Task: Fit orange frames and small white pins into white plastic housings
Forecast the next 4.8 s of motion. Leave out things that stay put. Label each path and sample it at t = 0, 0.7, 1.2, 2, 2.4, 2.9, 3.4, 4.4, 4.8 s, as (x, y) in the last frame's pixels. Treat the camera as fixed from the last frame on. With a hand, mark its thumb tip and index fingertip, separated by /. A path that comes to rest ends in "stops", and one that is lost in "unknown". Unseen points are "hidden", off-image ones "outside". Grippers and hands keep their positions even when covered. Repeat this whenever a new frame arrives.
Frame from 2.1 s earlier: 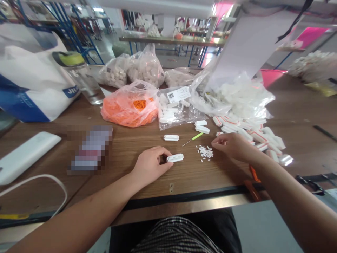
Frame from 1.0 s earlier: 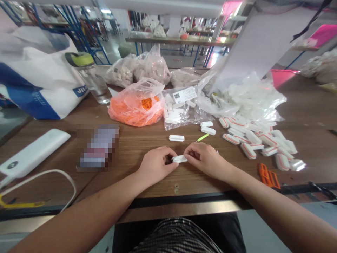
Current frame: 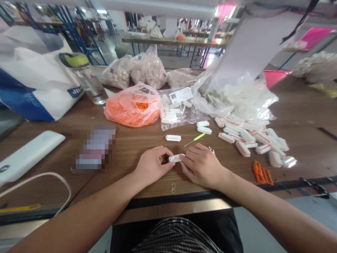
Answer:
right hand: (182, 161)/(183, 163) (183, 157)/(181, 160) (182, 157)/(182, 160) (214, 147)/(214, 151) (216, 150)/(214, 153) (218, 147)/(215, 149) (210, 147)/(209, 150) (186, 161)/(183, 161) (214, 145)/(212, 146)

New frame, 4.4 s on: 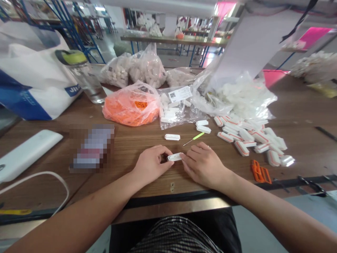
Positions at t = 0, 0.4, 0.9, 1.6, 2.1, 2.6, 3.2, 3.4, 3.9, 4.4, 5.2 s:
right hand: (185, 160)/(182, 160) (213, 144)/(211, 146) (213, 142)/(214, 145) (206, 144)/(206, 147) (184, 154)/(185, 156) (186, 154)/(185, 158) (187, 154)/(185, 159) (184, 159)/(185, 163) (215, 147)/(214, 150) (218, 142)/(215, 145) (213, 145)/(213, 148)

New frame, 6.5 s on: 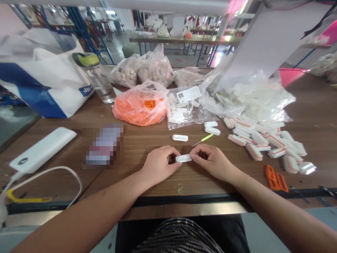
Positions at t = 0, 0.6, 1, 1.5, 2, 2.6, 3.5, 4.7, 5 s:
right hand: (191, 156)/(192, 160) (193, 157)/(192, 162) (196, 160)/(190, 160) (218, 146)/(216, 150) (212, 144)/(210, 149) (194, 155)/(195, 159) (196, 157)/(189, 157) (248, 149)/(243, 150) (215, 136)/(221, 148)

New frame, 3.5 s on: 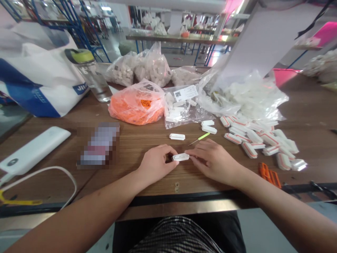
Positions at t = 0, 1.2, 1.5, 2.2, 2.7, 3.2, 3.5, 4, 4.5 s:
green-handled pick tool: (201, 138) (201, 138) (201, 138) (195, 133) (200, 128) (203, 132) (198, 143) (197, 145) (198, 147)
right hand: (193, 156)/(186, 156) (244, 147)/(239, 148) (212, 135)/(218, 147) (192, 126)/(196, 131) (198, 124)/(199, 123) (192, 132)/(192, 138) (191, 137)/(188, 149) (187, 140)/(186, 153) (189, 141)/(186, 155)

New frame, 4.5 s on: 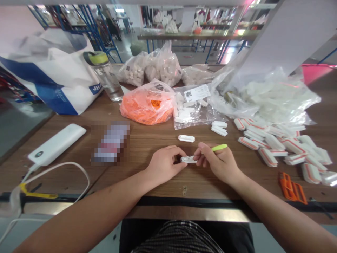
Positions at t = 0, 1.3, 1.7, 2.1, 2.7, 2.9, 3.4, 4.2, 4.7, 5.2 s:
green-handled pick tool: (210, 150) (209, 154) (207, 153) (209, 153) (205, 157) (208, 156) (212, 153) (209, 150) (204, 156) (209, 153)
right hand: (199, 144)/(195, 157) (198, 147)/(194, 161) (197, 146)/(192, 160) (198, 146)/(193, 160) (195, 151)/(192, 163) (197, 151)/(193, 163) (200, 147)/(196, 160) (198, 142)/(195, 156) (195, 150)/(194, 163) (199, 145)/(195, 158)

